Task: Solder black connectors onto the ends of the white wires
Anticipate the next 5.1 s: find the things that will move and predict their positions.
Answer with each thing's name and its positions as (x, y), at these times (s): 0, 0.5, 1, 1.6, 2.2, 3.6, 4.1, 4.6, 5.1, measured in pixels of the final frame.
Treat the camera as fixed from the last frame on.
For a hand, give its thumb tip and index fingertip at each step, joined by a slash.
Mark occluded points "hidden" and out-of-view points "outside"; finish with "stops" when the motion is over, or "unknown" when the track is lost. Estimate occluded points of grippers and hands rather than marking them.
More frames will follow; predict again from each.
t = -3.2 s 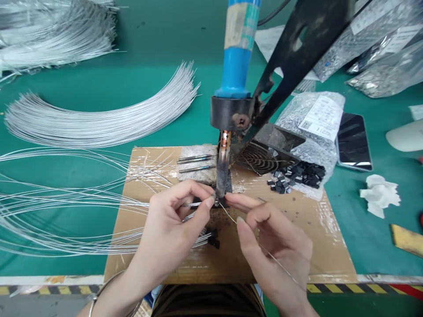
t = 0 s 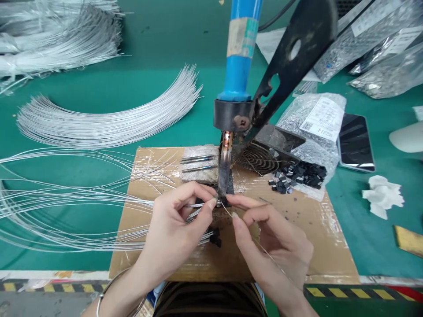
thin silver solder wire: (261, 247) (262, 247) (261, 247) (260, 246) (261, 246) (263, 249) (294, 232) stops
white wire pair with black connector: (115, 198) (117, 198) (115, 198) (115, 198) (114, 199) (111, 207) (77, 211) (69, 208) (69, 208)
left hand: (216, 202)/(217, 209) (216, 201)/(217, 208) (217, 201)/(217, 209) (217, 202)/(218, 209) (216, 203)/(217, 211) (209, 210)/(211, 218) (190, 230)/(198, 226) (155, 176)/(150, 166) (153, 162)/(158, 165)
right hand: (235, 219)/(240, 233) (235, 219)/(241, 234) (234, 219)/(240, 234) (233, 217)/(238, 230) (235, 218)/(238, 231) (240, 220)/(243, 232) (278, 219)/(287, 226) (274, 218)/(281, 224) (274, 216)/(279, 221)

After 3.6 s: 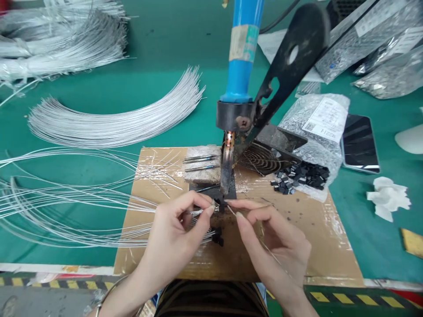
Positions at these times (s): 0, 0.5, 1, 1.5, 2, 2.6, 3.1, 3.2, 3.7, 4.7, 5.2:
thin silver solder wire: (264, 247) (296, 233) (296, 236) (296, 234) (298, 234) (296, 233) (296, 235) (296, 235) (296, 235) (295, 233) (271, 250)
white wire pair with black connector: (118, 203) (86, 207) (78, 204) (78, 204) (78, 204) (78, 204) (78, 204) (78, 204) (78, 204) (78, 204) hidden
pair of white wires: hidden hidden hidden hidden hidden hidden hidden hidden hidden (53, 191) (38, 214)
left hand: (211, 209)/(213, 217) (192, 228)/(200, 225) (158, 175)/(154, 165) (157, 162)/(162, 165) (149, 167)/(151, 173) (125, 183)/(136, 182) (136, 174)/(143, 177) (137, 160)/(141, 161) (160, 204)/(164, 202) (161, 192)/(165, 194) (160, 212)/(165, 221)
right hand: (242, 219)/(245, 231) (280, 219)/(289, 226) (276, 218)/(283, 224) (277, 216)/(282, 221) (278, 216)/(284, 222) (276, 214)/(282, 221) (273, 215)/(282, 222) (272, 216)/(282, 223) (273, 215)/(282, 222) (274, 218)/(283, 222) unknown

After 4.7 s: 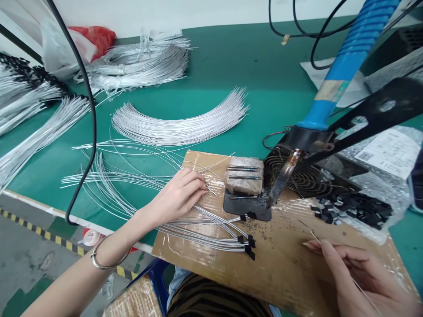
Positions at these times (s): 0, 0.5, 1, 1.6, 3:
thin silver solder wire: (342, 266) (313, 273) (279, 282) (284, 280) (294, 291)
pair of white wires: (135, 170) (138, 183) (148, 199) (152, 203) (148, 210)
left hand: (203, 189)/(206, 192) (210, 205)/(213, 213) (230, 244)/(219, 259) (179, 149)/(178, 150) (189, 199)/(206, 201)

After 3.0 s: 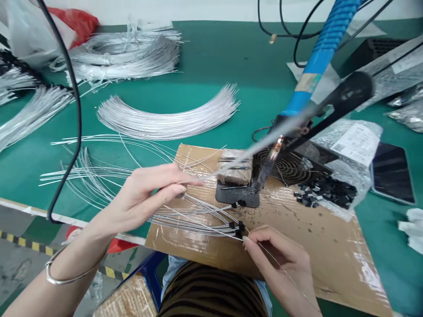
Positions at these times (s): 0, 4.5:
thin silver solder wire: (278, 262) (378, 280)
pair of white wires: (142, 198) (159, 196)
left hand: (183, 186)/(200, 186) (231, 215)/(228, 216)
right hand: (247, 236)/(249, 255) (370, 251)/(323, 235)

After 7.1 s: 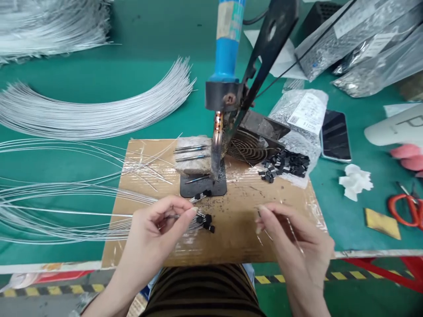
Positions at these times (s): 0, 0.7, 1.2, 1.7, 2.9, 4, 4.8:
thin silver solder wire: (293, 231) (257, 228) (252, 229) (253, 231) (251, 233) (250, 234) (259, 247)
pair of white wires: (89, 214) (100, 207) (103, 206) (104, 207) (108, 209) (108, 210) (111, 206)
small black connector: (260, 210) (224, 211) (218, 212) (217, 213) (213, 215) (212, 215) (214, 208)
left hand: (196, 210)/(194, 215) (201, 211)/(200, 219) (205, 211)/(205, 219) (206, 211)/(205, 219) (212, 214)/(209, 225) (210, 215)/(207, 228) (208, 205)/(206, 216)
right hand: (261, 208)/(260, 211) (225, 209)/(223, 210) (219, 210)/(217, 211) (219, 211)/(217, 213) (217, 213)/(213, 217) (217, 215)/(212, 217) (243, 212)/(240, 196)

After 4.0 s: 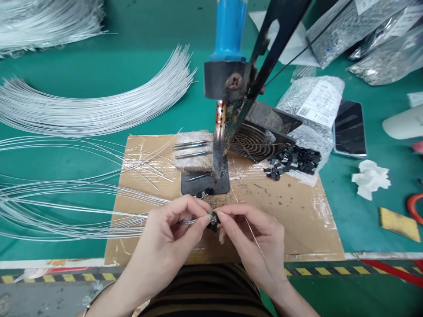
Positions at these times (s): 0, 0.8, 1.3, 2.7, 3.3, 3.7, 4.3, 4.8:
thin silver solder wire: (254, 236) (265, 251) (252, 254) (255, 222) (255, 224) (255, 224) stops
pair of white wires: (102, 211) (105, 207) (106, 202) (107, 182) (104, 183) (103, 183) stops
small black connector: (214, 216) (216, 207) (214, 198) (218, 185) stops
left hand: (212, 215)/(208, 229) (210, 204)/(207, 216) (209, 199)/(207, 206) (212, 184)/(210, 192) stops
right hand: (219, 215)/(214, 218) (247, 212)/(244, 196) (222, 223)/(228, 235) (230, 200)/(237, 212) (231, 200)/(239, 213) (231, 200)/(238, 213) (230, 201)/(237, 213) (228, 203)/(236, 213)

